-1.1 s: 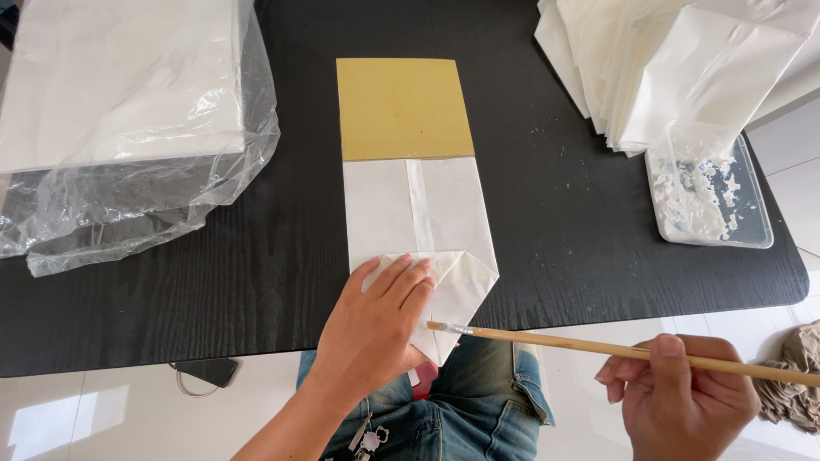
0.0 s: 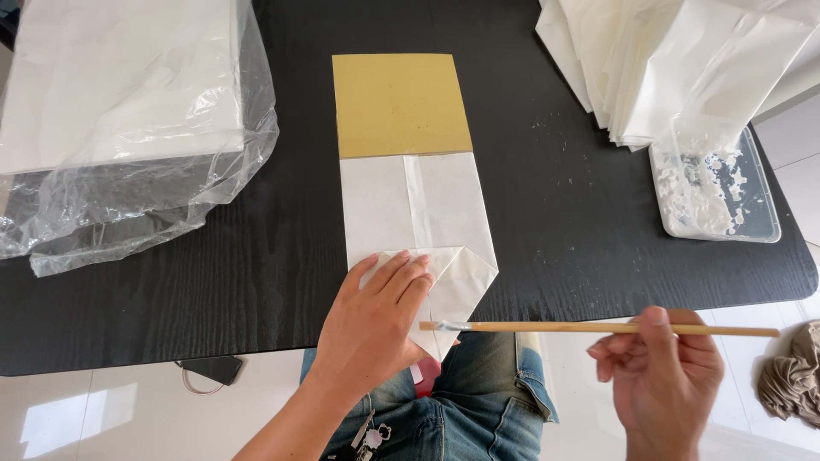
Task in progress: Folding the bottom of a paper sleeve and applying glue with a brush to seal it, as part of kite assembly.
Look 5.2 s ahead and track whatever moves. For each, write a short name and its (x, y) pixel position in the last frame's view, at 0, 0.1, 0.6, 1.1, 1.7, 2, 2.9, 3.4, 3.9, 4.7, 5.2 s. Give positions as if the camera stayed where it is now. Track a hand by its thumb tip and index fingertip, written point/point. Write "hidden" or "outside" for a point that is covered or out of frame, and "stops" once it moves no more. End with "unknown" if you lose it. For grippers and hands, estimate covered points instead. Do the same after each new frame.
wooden glue brush: (600, 328) (586, 326) (619, 334) (642, 331) (637, 334) (625, 336) (625, 340) (637, 336) (621, 383) (608, 403) (597, 414)
left hand: (422, 331)/(427, 282) (424, 332)/(427, 282) (430, 346)/(427, 282) (415, 326)/(427, 282) (425, 341)/(428, 281) (424, 338)/(427, 281) (414, 320)/(426, 281) (437, 332)/(427, 279) (427, 330)/(428, 280) (433, 325)/(428, 278) (449, 336)/(430, 278)
right hand: (656, 311)/(637, 326) (636, 307)/(619, 321) (662, 313)/(646, 333) (692, 306)/(671, 329) (689, 310)/(669, 333) (673, 309)/(656, 327) (672, 313)/(658, 332) (697, 312)/(678, 333) (705, 409)/(661, 415) (724, 424)/(673, 438) (670, 422)/(646, 442)

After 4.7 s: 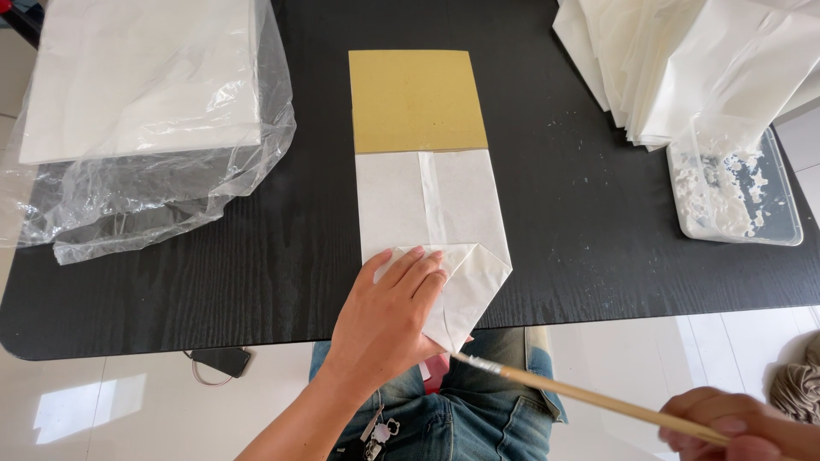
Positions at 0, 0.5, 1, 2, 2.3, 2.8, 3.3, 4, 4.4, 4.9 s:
wooden glue brush: (621, 407) (609, 419) (798, 313) (739, 239) stops
white paper sleeve: (433, 243) (434, 243) (430, 244) (427, 237) (426, 236) (420, 246) (415, 264) (418, 250) (425, 227) (427, 232)
yellow cardboard template: (418, 101) (418, 101) (418, 101) (418, 101) (418, 101) (418, 101) (418, 101) (418, 101) (427, 101) (437, 26)
left hand: (444, 325)/(441, 277) (461, 336)/(442, 278) (446, 335)/(440, 284) (448, 294)/(435, 239) (448, 287)/(433, 275) (447, 342)/(438, 286) (463, 300)/(379, 244) (472, 308)/(391, 233) (395, 250)/(393, 224) (392, 241)/(385, 222)
right hand: (740, 432)/(686, 445) (684, 428)/(658, 447) outside (715, 284)/(786, 285) (699, 327)/(774, 348) (440, 365)/(461, 300) (475, 358)/(483, 304) (432, 107)/(458, 77) (418, 73)/(448, 53) (481, 14)/(471, 61)

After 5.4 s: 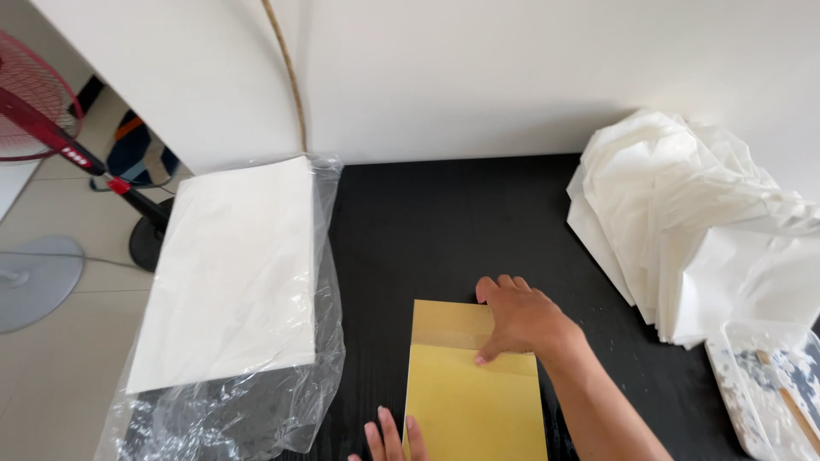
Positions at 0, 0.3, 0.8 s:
yellow cardboard template: (474, 382) (487, 381) (549, 354)
right hand: (479, 366)/(482, 306) (484, 345)/(494, 304) (563, 278)/(626, 268)

